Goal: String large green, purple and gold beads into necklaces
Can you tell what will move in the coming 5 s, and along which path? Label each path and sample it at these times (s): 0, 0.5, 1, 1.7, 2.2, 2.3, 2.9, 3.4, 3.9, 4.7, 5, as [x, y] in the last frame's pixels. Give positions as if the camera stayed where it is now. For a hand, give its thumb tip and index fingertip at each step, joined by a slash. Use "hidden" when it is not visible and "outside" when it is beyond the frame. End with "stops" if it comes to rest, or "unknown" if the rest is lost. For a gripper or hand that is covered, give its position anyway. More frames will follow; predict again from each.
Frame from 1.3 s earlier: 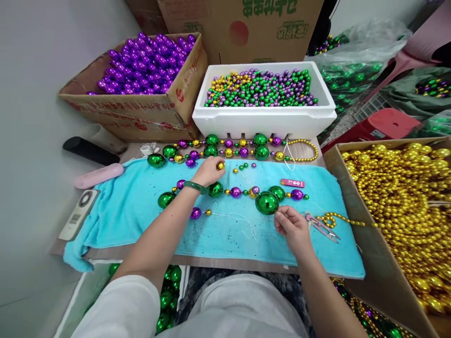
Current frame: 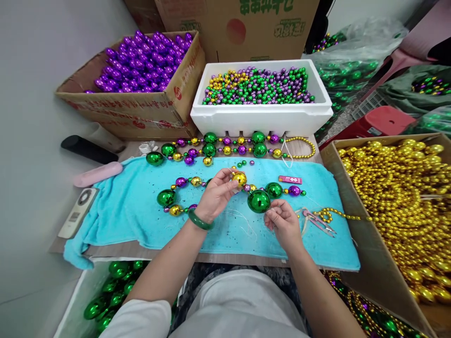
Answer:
long beading needle: [247, 187] [235, 181] [244, 168] [432, 205] [326, 170] [322, 154] [274, 171] [249, 185] [245, 184] [259, 182] [254, 182]
green, purple and gold bead strand: [195, 181] [195, 181] [195, 181] [214, 186] stops
large green bead: [259, 201] [247, 198] [254, 216] [216, 213] [205, 212] stops
medium gold bead: [240, 179] [240, 190] [254, 195] [233, 209] [229, 209] stops
small purple bead: [247, 188] hidden hidden hidden [220, 212] stops
small green bead: [240, 164] [240, 164] [240, 164] [240, 164] [240, 164] [240, 164] [240, 162] [229, 158] [225, 159] [266, 195] [263, 197]
left hand: [239, 179]/[237, 173] [237, 176]/[242, 174] [243, 150]/[249, 149] [233, 214]/[239, 206] [226, 182]/[226, 178] [228, 170]/[229, 169] [241, 164]/[245, 162] [226, 157]/[232, 153] [222, 159]/[224, 159] [197, 159]/[196, 158] [201, 167]/[200, 161]
right hand: [268, 210]/[272, 207] [266, 209]/[265, 206] [252, 201]/[249, 203] [373, 189]/[373, 186] [318, 192]/[318, 186] [313, 192]/[314, 184] [289, 196]/[285, 193] [264, 205]/[260, 205] [262, 207]/[258, 207] [268, 201]/[266, 203] [265, 203]/[263, 204]

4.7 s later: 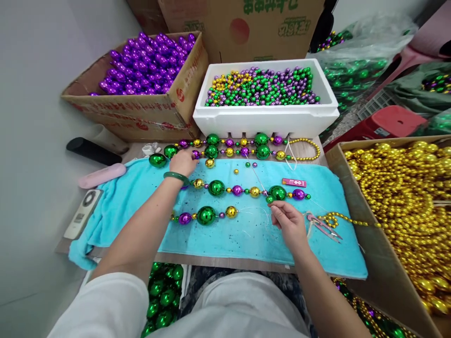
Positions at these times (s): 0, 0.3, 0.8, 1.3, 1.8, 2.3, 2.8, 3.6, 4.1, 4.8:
long beading needle: [262, 186] [257, 185] [239, 194] [243, 195] [267, 186] [264, 186] [259, 187] [253, 188] [250, 189] [245, 189]
small green bead: [270, 199] [266, 201] [253, 210] [254, 209] [273, 200] [273, 199] [270, 201] [265, 203] [263, 205] [264, 209]
medium purple bead: [195, 163] [197, 164] [217, 168] [224, 173] [269, 189] [266, 190] [263, 192] [257, 194] [255, 196] [256, 200]
small gold bead: [236, 172] [236, 172] [236, 172] [236, 172] [236, 172] [240, 164] [232, 161] [245, 178] [247, 184] [250, 193]
large green bead: [158, 160] [158, 160] [158, 160] [158, 160] [158, 160] [158, 160] [158, 160] [158, 160] [156, 162] [206, 165]
left hand: [200, 161]/[198, 160] [204, 169]/[202, 163] [213, 166]/[216, 157] [229, 179]/[216, 157] [228, 167]/[229, 162] [240, 166]/[243, 165] [232, 160]/[239, 156] [235, 169]/[239, 169] [165, 152]/[156, 155] [195, 159]/[209, 160]
right hand: [272, 205]/[269, 207] [269, 208]/[266, 208] [257, 216]/[255, 218] [258, 215]/[256, 218] [274, 204]/[274, 207] [275, 205]/[274, 207] unknown

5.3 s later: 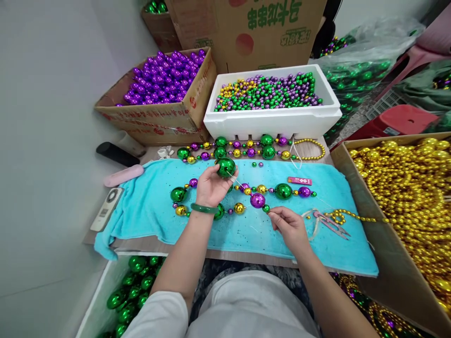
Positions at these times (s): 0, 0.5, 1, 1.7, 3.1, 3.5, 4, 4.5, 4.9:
long beading needle: [248, 192] [249, 189] [252, 188] [253, 189] [409, 165] [338, 171] [290, 177] [275, 180] [274, 179]
small green bead: [266, 208] [267, 205] [270, 206] [274, 207] [230, 202] stops
medium purple bead: [258, 200] [259, 197] [262, 199] [266, 207] [239, 201] stops
large green bead: [225, 168] [231, 172] [244, 178] [256, 198] [261, 201] stops
small purple bead: [261, 164] [261, 164] [261, 164] [261, 164] [261, 164] [261, 164] [259, 159] [256, 152] [256, 152]
left hand: [220, 165]/[225, 160] [237, 179]/[222, 153] [253, 190]/[226, 151] [253, 179]/[259, 181] [223, 210]/[223, 209] [230, 186]/[230, 182] [261, 165]/[263, 167] [256, 151]/[260, 149] [256, 152]/[257, 150]
right hand: [269, 213]/[268, 217] [271, 212]/[269, 215] [269, 210]/[270, 214] [275, 213]/[273, 204] [373, 193]/[372, 197] [332, 194]/[331, 190] [299, 200]/[294, 199] [290, 201]/[286, 202] [289, 200]/[284, 201]

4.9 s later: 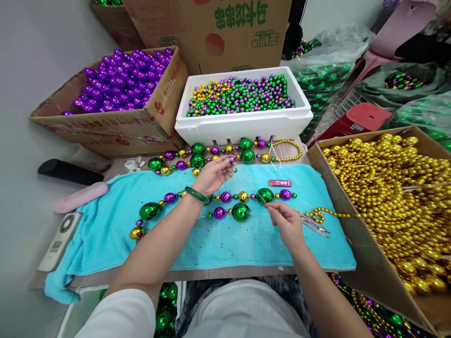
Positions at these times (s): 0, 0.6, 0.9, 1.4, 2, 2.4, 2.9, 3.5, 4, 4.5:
long beading needle: [253, 187] [248, 188] [249, 187] [248, 188] [253, 184] [242, 193] [240, 194] [240, 192] [244, 191] [253, 182]
small purple bead: [232, 160] [228, 163] [227, 163] [226, 164] [264, 200] [253, 207] [253, 208] [255, 207] [258, 204] [266, 199]
medium gold bead: [196, 172] [196, 172] [196, 172] [196, 172] [203, 171] [208, 170] [213, 170] [216, 170] [227, 174] [259, 190]
left hand: [231, 161]/[232, 158] [226, 163]/[229, 160] [226, 162]/[229, 160] [224, 163]/[228, 160] [208, 171]/[201, 169] [207, 164]/[210, 167] [208, 162]/[217, 162] [212, 164]/[218, 162] [227, 175]/[227, 162] [233, 169]/[236, 167]
right hand: [268, 207]/[265, 208] [264, 207]/[261, 208] [265, 208]/[261, 209] [264, 208]/[262, 210] [268, 206]/[266, 206] [258, 212]/[257, 214] [259, 213]/[256, 216] [261, 213]/[258, 215] [262, 210]/[260, 212] [269, 204]/[266, 205]

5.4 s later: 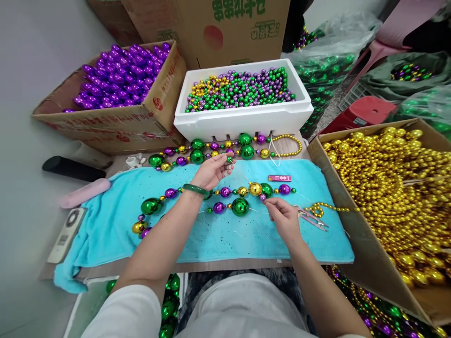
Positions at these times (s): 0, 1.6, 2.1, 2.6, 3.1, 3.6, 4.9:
long beading needle: [248, 180] [231, 160] [273, 165] [326, 171] [391, 179] outside [330, 127]
green, purple and gold bead strand: [208, 193] [175, 223] [204, 192] [191, 203] [174, 210] [183, 206] [181, 200]
large green bead: hidden hidden [164, 239] [145, 234] [124, 229] stops
small purple bead: [263, 197] [251, 221] stops
medium gold bead: [255, 189] [259, 209] [164, 221] stops
small green bead: [229, 159] hidden [175, 219] stops
left hand: [228, 156]/[233, 155] [248, 175]/[252, 180] [181, 232]/[176, 213] [144, 221]/[154, 217] [233, 224]/[238, 214] [195, 230]/[201, 229] [213, 228]/[216, 229]
right hand: [267, 203]/[264, 205] [268, 215]/[264, 215] unknown

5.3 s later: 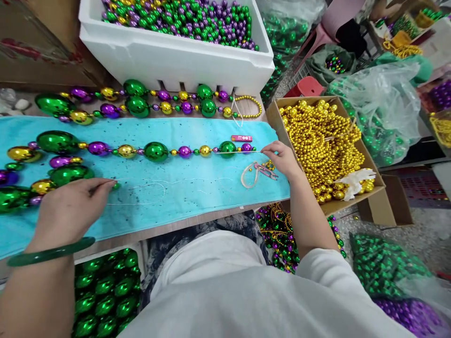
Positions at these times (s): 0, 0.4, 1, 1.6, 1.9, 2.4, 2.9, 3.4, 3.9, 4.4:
green, purple and gold bead strand: [127, 151] [164, 152] stops
pink thread snips: [266, 170] [266, 170] [263, 177] [270, 182] [270, 183] [274, 180] [294, 183] [294, 183] [294, 183] [270, 184]
string of small gold beads: [270, 165] [270, 165] [270, 165] [270, 165] [270, 165] [279, 165] [297, 167] [289, 166] [280, 164] [284, 160]
left hand: [113, 182]/[111, 188] [139, 177]/[139, 166] [230, 192]/[232, 193] [229, 174]/[230, 174] [245, 170]/[243, 171] [253, 156]/[251, 156] [251, 170]/[257, 169] [262, 179]/[270, 167] [277, 151]/[271, 149] [265, 144]/[256, 145]
right hand: [263, 152]/[260, 153] [265, 157]/[259, 160] [268, 176]/[265, 175] [277, 184]/[270, 182] [273, 184]/[267, 181] [280, 178]/[274, 176] [258, 173]/[253, 172] [284, 147]/[273, 153] [270, 130]/[266, 135] [289, 178]/[286, 178]

